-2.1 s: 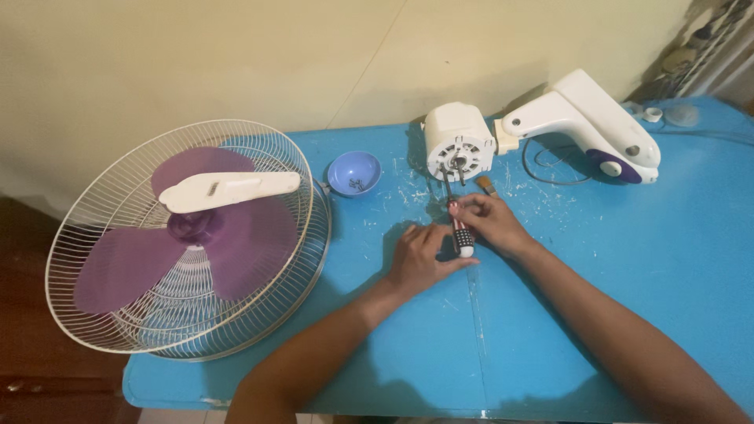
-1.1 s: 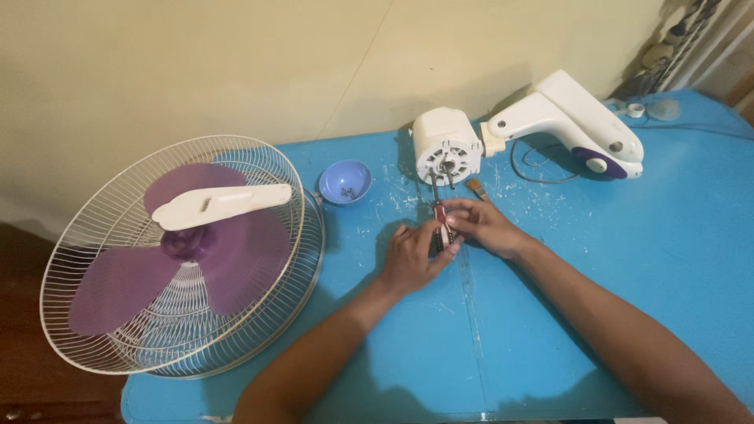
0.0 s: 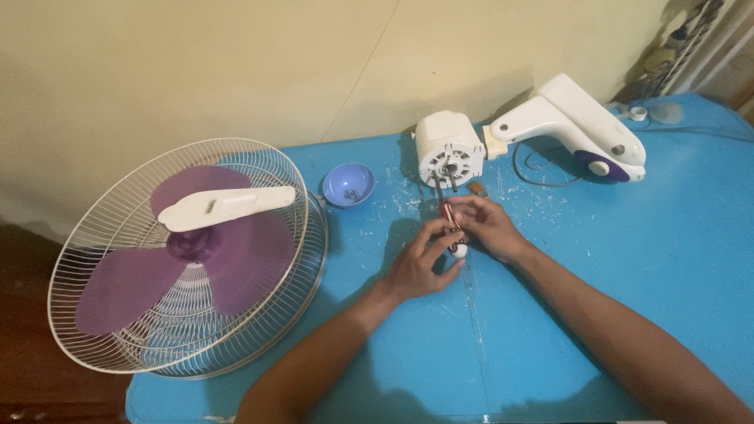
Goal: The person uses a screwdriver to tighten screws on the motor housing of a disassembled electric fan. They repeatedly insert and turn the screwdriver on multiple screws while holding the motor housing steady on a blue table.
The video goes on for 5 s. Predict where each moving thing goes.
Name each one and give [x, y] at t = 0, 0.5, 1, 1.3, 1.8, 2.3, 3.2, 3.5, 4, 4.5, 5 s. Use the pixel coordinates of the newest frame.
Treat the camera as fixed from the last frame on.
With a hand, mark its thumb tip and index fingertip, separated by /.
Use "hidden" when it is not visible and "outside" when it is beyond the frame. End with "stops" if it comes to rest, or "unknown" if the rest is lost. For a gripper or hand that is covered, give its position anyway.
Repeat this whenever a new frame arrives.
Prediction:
right hand: [456, 217]/[447, 201] [456, 215]/[444, 200] [454, 216]/[443, 206] [453, 217]/[443, 208] [455, 214]/[445, 206] [453, 237]/[443, 207] [449, 235]/[443, 215] [452, 232]/[448, 213] [455, 233]/[449, 214] [448, 235]/[444, 221] [446, 232]/[447, 219]

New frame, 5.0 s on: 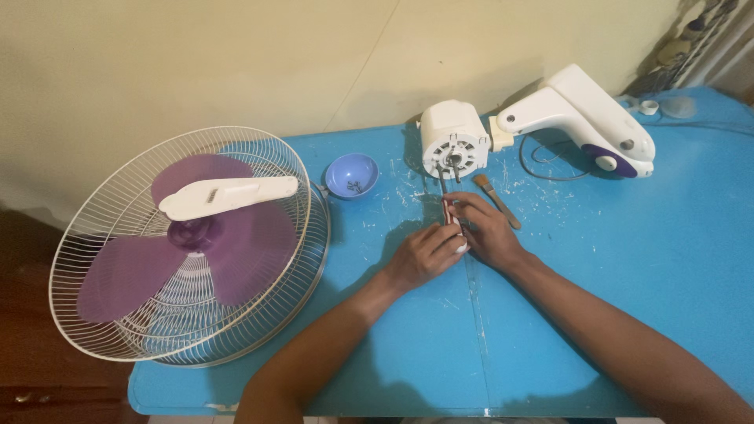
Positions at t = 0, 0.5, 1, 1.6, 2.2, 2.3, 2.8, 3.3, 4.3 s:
screwdriver with stars-and-stripes handle: [449, 213] [449, 212] [439, 202] [442, 201] [427, 212] [426, 211] [431, 209] [434, 215] [434, 221]
left hand: [462, 250]/[461, 240] [461, 251]/[464, 238] [444, 240]/[454, 230] [446, 243]/[456, 234] [455, 249]/[453, 234] [455, 247]/[453, 233] [456, 245]/[448, 217] [456, 242]/[424, 194] [441, 238]/[430, 210]
right hand: [450, 225]/[451, 211] [451, 228]/[450, 207] [449, 228]/[439, 200] [449, 236]/[437, 208] [438, 248]/[425, 205] [439, 246]/[426, 206] [449, 235]/[437, 200] [448, 232]/[435, 206] [363, 169]/[358, 170]

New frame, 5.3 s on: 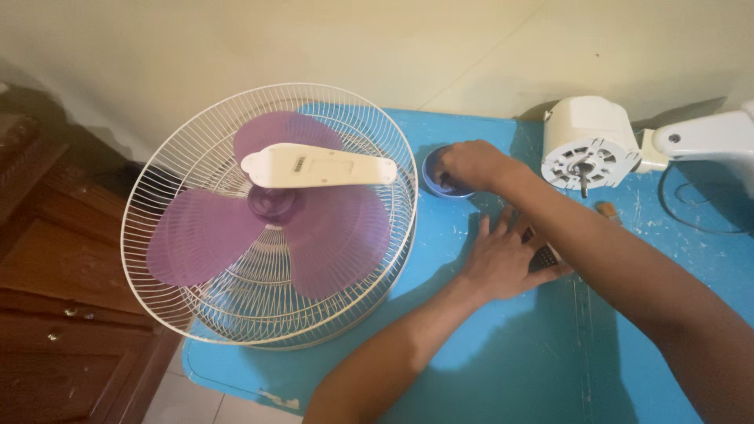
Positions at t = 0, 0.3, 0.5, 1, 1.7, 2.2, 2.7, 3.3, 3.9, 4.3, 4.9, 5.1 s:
white fan motor housing with arm and base: [589, 143] [589, 143] [589, 143] [589, 143] [589, 143] [620, 170] [622, 173] [619, 174] [619, 177] [616, 174] [623, 181] [624, 175]
small metal screw: hidden hidden [464, 170] [618, 219] [621, 204] [639, 211] [644, 212] [639, 205] hidden hidden hidden hidden
left hand: [568, 275]/[554, 218] [571, 274]/[556, 216] [565, 267]/[550, 226] [571, 230]/[564, 207] [605, 204]/[617, 196] [672, 198]/[684, 191] [659, 200]/[667, 195] [658, 205]/[666, 197] [665, 211]/[697, 173] [667, 208]/[690, 162] [668, 219]/[701, 171] [673, 206]/[690, 162]
right hand: [451, 181]/[441, 181] [449, 177]/[441, 173] [479, 186]/[471, 172] [624, 225]/[633, 216] [631, 222]/[634, 207] [642, 225]/[654, 218] [640, 233]/[652, 224] [634, 227]/[645, 221] [688, 210]/[708, 182] [671, 217]/[674, 199] [669, 221]/[663, 208] [662, 219]/[659, 200]

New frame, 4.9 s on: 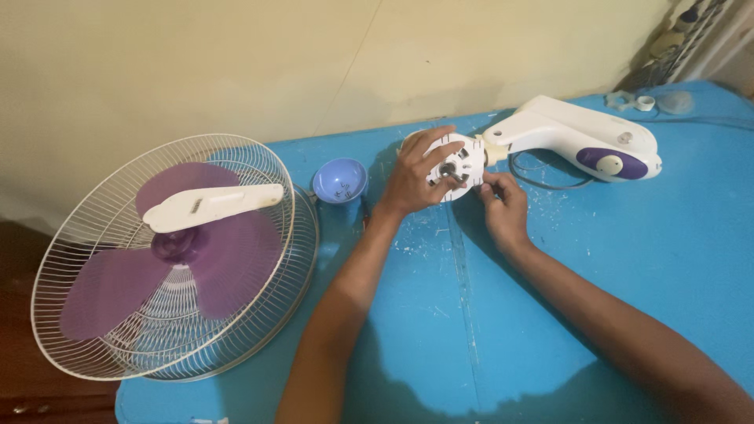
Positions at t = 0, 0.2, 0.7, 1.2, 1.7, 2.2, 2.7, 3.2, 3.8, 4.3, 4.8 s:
white fan motor housing with arm and base: [452, 164] [451, 159] [448, 152] [445, 152] [447, 154] [444, 159] [431, 160] stops
left hand: [460, 184]/[461, 145] [457, 174]/[453, 140] [452, 166]/[448, 148] [453, 166]/[449, 139] [452, 167]/[447, 136] [451, 172]/[437, 136] [433, 200]/[420, 121] [423, 201]/[421, 124] stops
right hand: [483, 187]/[479, 178] [478, 186]/[475, 172] [493, 159]/[479, 149] [495, 163]/[494, 155] [493, 175]/[497, 160] [481, 167]/[472, 146] [472, 164]/[465, 142] [471, 162]/[464, 142] [467, 162]/[461, 142] [468, 164]/[460, 143] [472, 169]/[462, 144]

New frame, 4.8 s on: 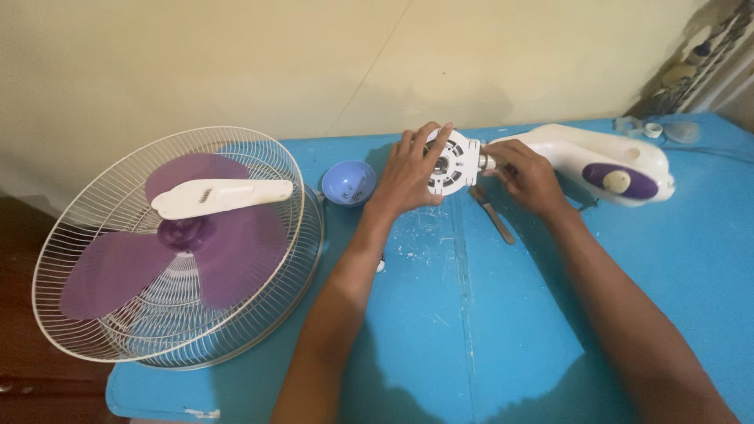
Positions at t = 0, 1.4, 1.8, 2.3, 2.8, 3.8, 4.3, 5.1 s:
small metal screw: hidden hidden hidden hidden hidden hidden [472, 191] [453, 187]
left hand: [435, 203]/[449, 127] [451, 190]/[426, 128] [450, 194]/[428, 127] [448, 197]/[429, 130] [451, 199]/[431, 129] [454, 200]/[434, 129] [453, 194]/[435, 128] [458, 200]/[444, 137]
right hand: [491, 174]/[483, 149] [478, 186]/[471, 142] [481, 185]/[475, 143] [482, 185]/[475, 145] [504, 175]/[499, 141] [498, 217]/[491, 212] [481, 201]/[481, 194] [458, 192]/[458, 184]

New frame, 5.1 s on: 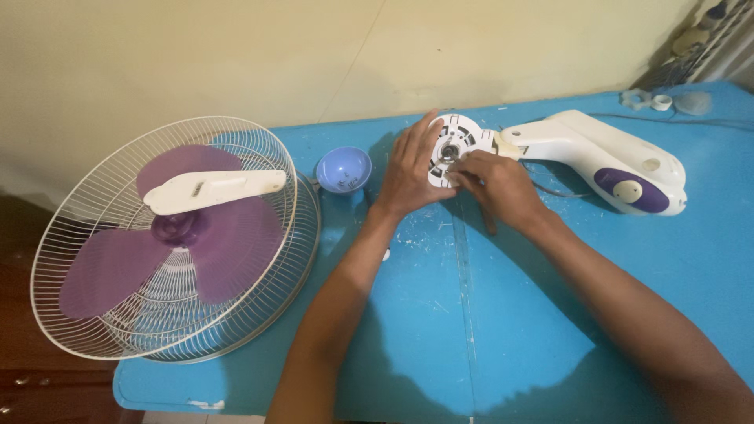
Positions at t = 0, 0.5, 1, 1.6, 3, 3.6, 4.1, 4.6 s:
screwdriver with stars-and-stripes handle: [386, 253] [386, 253] [386, 253] [386, 253] [407, 238] [434, 223] stops
left hand: [455, 186]/[439, 121] [455, 186]/[442, 121] [456, 185]/[440, 121] [448, 175]/[443, 122] [413, 262]/[413, 237] [441, 270]/[455, 250] [441, 269]/[452, 252] [459, 274]/[454, 246]
right hand: [455, 179]/[454, 170] [455, 180]/[452, 170] [453, 183]/[449, 170] [450, 186]/[461, 183] [435, 219]/[432, 219] [439, 207]/[441, 199] stops

